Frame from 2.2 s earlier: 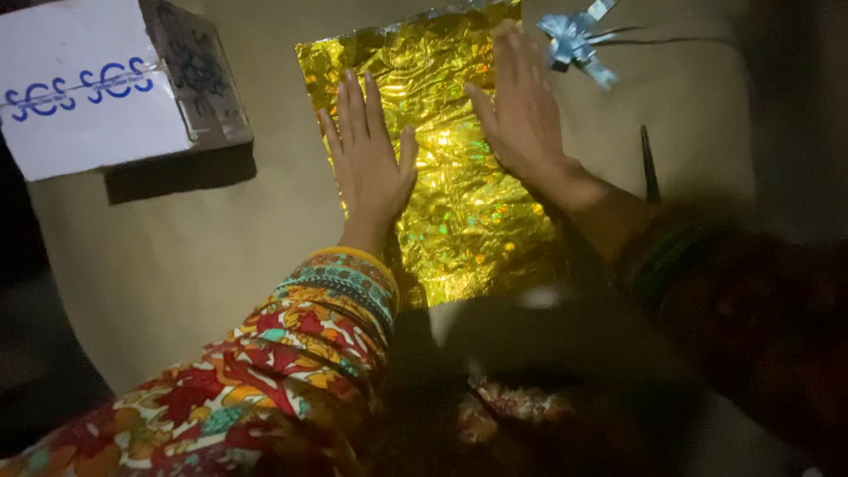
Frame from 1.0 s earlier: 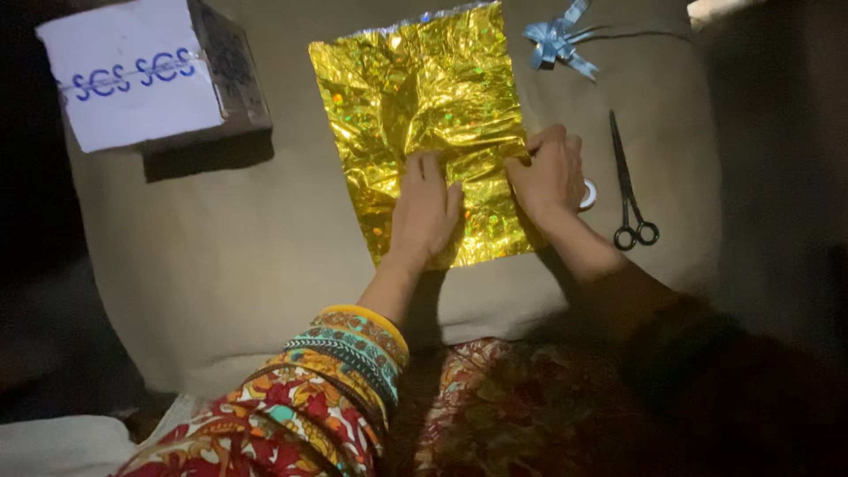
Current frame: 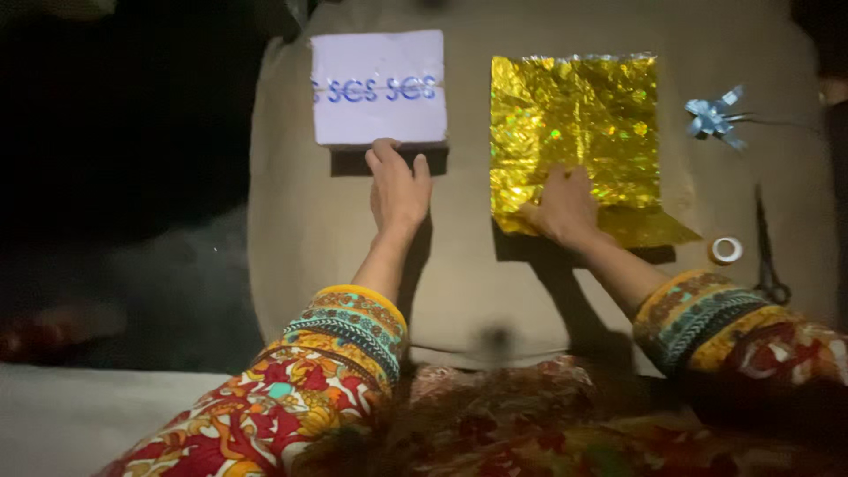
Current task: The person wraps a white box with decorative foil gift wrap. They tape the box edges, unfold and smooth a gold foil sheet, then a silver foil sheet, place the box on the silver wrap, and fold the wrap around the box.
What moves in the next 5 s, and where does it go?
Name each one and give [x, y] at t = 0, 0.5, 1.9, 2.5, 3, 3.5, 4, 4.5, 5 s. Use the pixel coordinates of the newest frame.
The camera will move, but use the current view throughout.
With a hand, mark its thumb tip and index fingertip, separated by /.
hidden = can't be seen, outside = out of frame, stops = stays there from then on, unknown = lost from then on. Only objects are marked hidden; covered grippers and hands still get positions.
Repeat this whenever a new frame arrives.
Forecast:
white box with blue lettering: [379, 90] [389, 104] [607, 70] [730, 123] [710, 134] stops
gold and silver foil sheet: [578, 148] [540, 198] [540, 198] [540, 198] [540, 198] [523, 198] [521, 192] [509, 185] [514, 188]
left hand: [420, 157]/[391, 145] [351, 139]/[320, 150] [531, 61]/[507, 30] [623, 107]/[602, 81] [574, 152]/[536, 126] [533, 234]/[498, 202] [540, 223]/[497, 194] [540, 195]/[512, 195] [507, 180]/[497, 185]
right hand: [523, 208]/[555, 174] [440, 173]/[472, 95] [610, 143]/[648, 112] [700, 182]/[745, 157] [687, 196]/[728, 188] [595, 246]/[609, 235] [554, 243]/[574, 236] [539, 221]/[541, 218] [551, 204]/[543, 210]

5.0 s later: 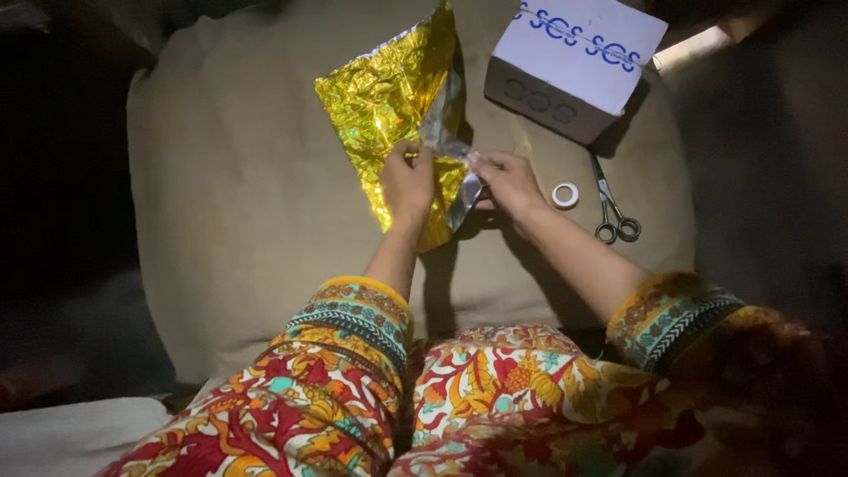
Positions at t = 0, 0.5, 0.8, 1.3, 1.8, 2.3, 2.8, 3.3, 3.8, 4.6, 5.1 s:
gold and silver foil sheet: [398, 126] [455, 131] [474, 126] [450, 126] [424, 138] [402, 128] [408, 117] [430, 117] [476, 108] [523, 112] [522, 105]
left hand: [429, 144]/[421, 152] [391, 140]/[384, 145] [375, 147]/[371, 152] [333, 170]/[328, 177] [280, 211]/[280, 214] [302, 157]/[268, 143] [393, 188]/[369, 148] [386, 192]/[341, 155] [391, 200]/[340, 164] [401, 174]/[367, 142] [382, 175]/[323, 158]
right hand: [474, 161]/[469, 169] [548, 181]/[553, 177] [540, 188]/[563, 154] [478, 224]/[486, 186] [464, 229]/[482, 193] [459, 198]/[467, 168] [399, 202]/[394, 163] [425, 193]/[442, 140] [520, 159]/[548, 120] [477, 184]/[490, 133] [539, 144]/[581, 109]

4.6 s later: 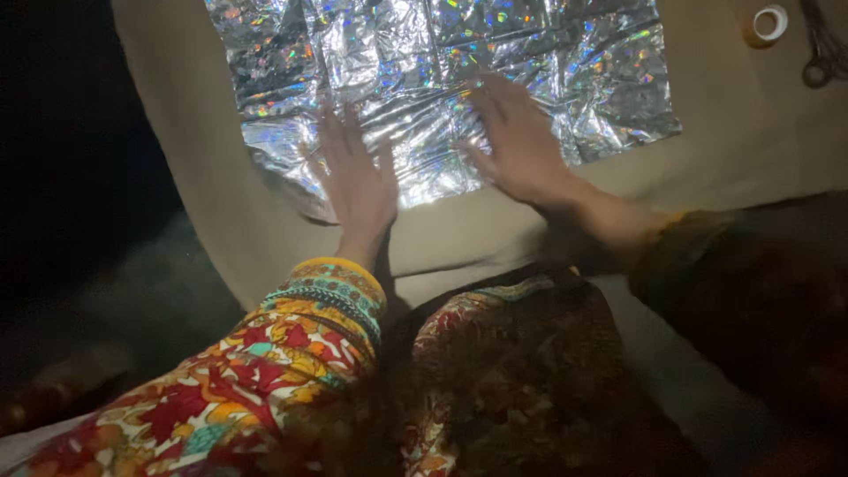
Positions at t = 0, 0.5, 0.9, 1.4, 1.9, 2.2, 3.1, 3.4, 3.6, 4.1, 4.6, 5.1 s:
gold and silver foil sheet: [444, 73] [438, 70] [410, 86] [405, 87] [417, 83] [438, 83] [426, 90] [433, 79] [439, 78] [467, 89] [454, 111] [457, 111]
left hand: [383, 143]/[344, 111] [361, 145]/[299, 133] [393, 93]/[368, 45] [348, 104]/[297, 74] [352, 85]/[296, 56] [405, 51]/[374, 2] [373, 82]/[324, 39] [374, 100]/[319, 58] [382, 130]/[333, 88] [366, 161]/[317, 130] [398, 190]/[352, 153] [393, 193]/[347, 156]
right hand: [463, 147]/[475, 87] [535, 93]/[585, 44] [407, 109]/[404, 58] [449, 91]/[454, 20] [500, 35]/outside [416, 72]/[408, 13] outside [479, 96]/[503, 37] [481, 118]/[505, 61] [509, 109]/[540, 56] [466, 170]/[489, 120] [481, 172]/[512, 123]

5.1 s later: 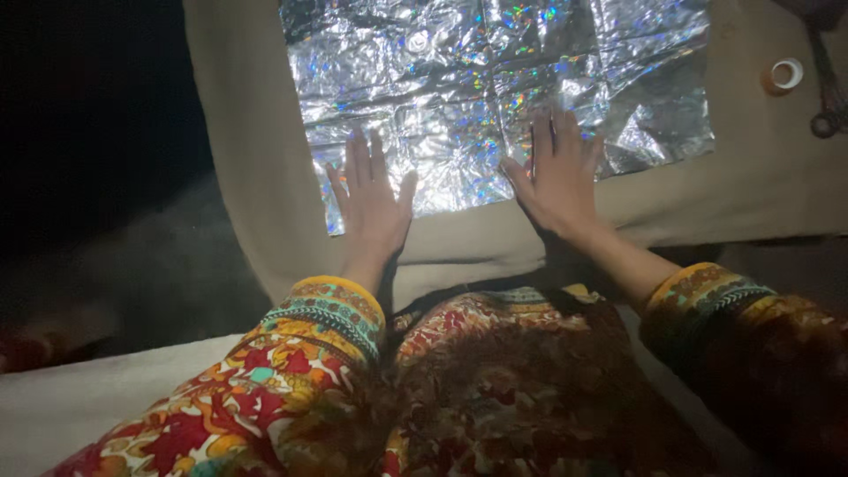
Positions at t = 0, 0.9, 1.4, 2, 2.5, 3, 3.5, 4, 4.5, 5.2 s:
gold and silver foil sheet: [497, 82] [493, 57] [463, 66] [463, 66] [463, 66] [468, 43] [489, 37] [547, 10] [547, 46] [567, 25]
left hand: [413, 175]/[370, 133] [515, 89]/[471, 68] outside outside outside outside [454, 56]/[421, 98] [467, 92]/[457, 70] [498, 124]/[457, 109] [490, 124]/[464, 103]
right hand: [506, 162]/[542, 113] [638, 74]/[699, 4] outside [660, 13]/outside [661, 9]/outside outside [540, 14]/outside [533, 22]/outside [528, 18]/outside [533, 31]/outside

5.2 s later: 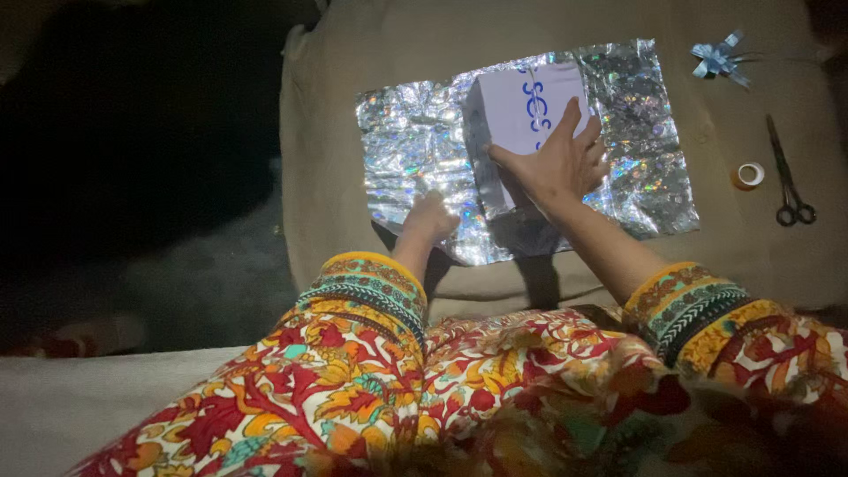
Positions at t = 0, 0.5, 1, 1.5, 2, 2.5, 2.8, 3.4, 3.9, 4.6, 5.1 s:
white box with blue lettering: [530, 136] [535, 141] [532, 140] [537, 143] [532, 159] [540, 168] [545, 170] [532, 160] [524, 148] [729, 34] [725, 38]
gold and silver foil sheet: [523, 156] [528, 154] [529, 156] [526, 163] [526, 163] [515, 170] [516, 171] [517, 174] [406, 152] stops
left hand: [459, 217]/[437, 192] [459, 216]/[432, 199] [458, 204]/[435, 194] [461, 194]/[432, 164] [501, 128]/[465, 69] [506, 145]/[475, 82] [506, 145]/[474, 83] [486, 135]/[439, 94] [476, 120]/[442, 119] [614, 43]/[575, 23] [576, 79]/[542, 70]
right hand: [493, 156]/[580, 97] [491, 162]/[579, 103] [487, 160]/[576, 106] [482, 155]/[582, 109] [572, 157]/[620, 170] [594, 219]/[589, 228] [580, 229]/[581, 234] [616, 183]/[670, 165] [489, 188]/[562, 101] [632, 118]/outside [629, 128]/[702, 28]

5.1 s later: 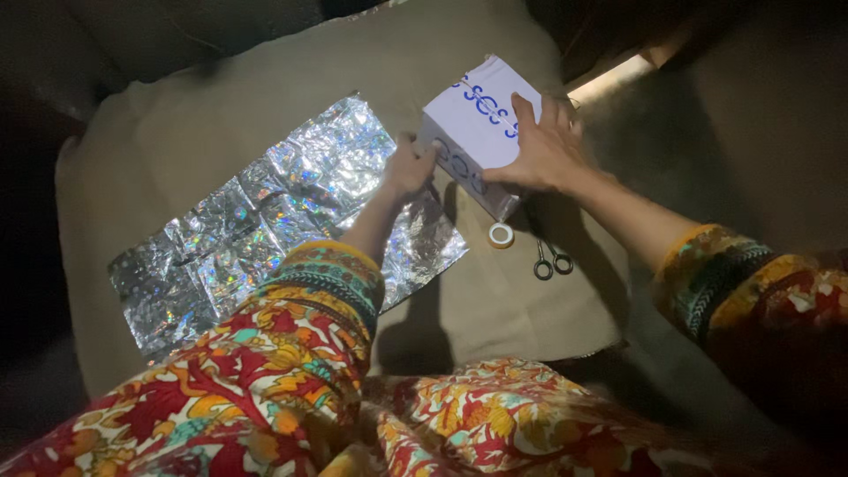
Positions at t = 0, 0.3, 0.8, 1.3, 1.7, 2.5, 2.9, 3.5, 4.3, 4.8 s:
white box with blue lettering: [485, 133] [519, 134] [519, 134] [519, 134] [519, 134] [519, 134] [524, 86] [523, 84] [449, 137] [440, 186]
gold and silver foil sheet: [289, 236] [297, 231] [369, 197] [349, 197] [366, 195] [364, 179] [339, 192] stops
left hand: [437, 145]/[411, 138] [410, 175]/[385, 146] [328, 244]/[326, 217] [365, 267]/[346, 242] [402, 245]/[389, 223] [397, 229]/[377, 194] [449, 116]/[417, 103] [473, 87]/[449, 88] [410, 165]/[374, 162] [407, 214]/[370, 210]
right hand: [485, 183]/[521, 96] [452, 190]/[469, 140] [432, 250]/[460, 206] [421, 213]/[439, 165] [423, 250]/[432, 215] [490, 216]/[502, 204] [548, 121]/[556, 133] [531, 116]/[533, 131] [481, 148]/[497, 132] [469, 183]/[474, 175]

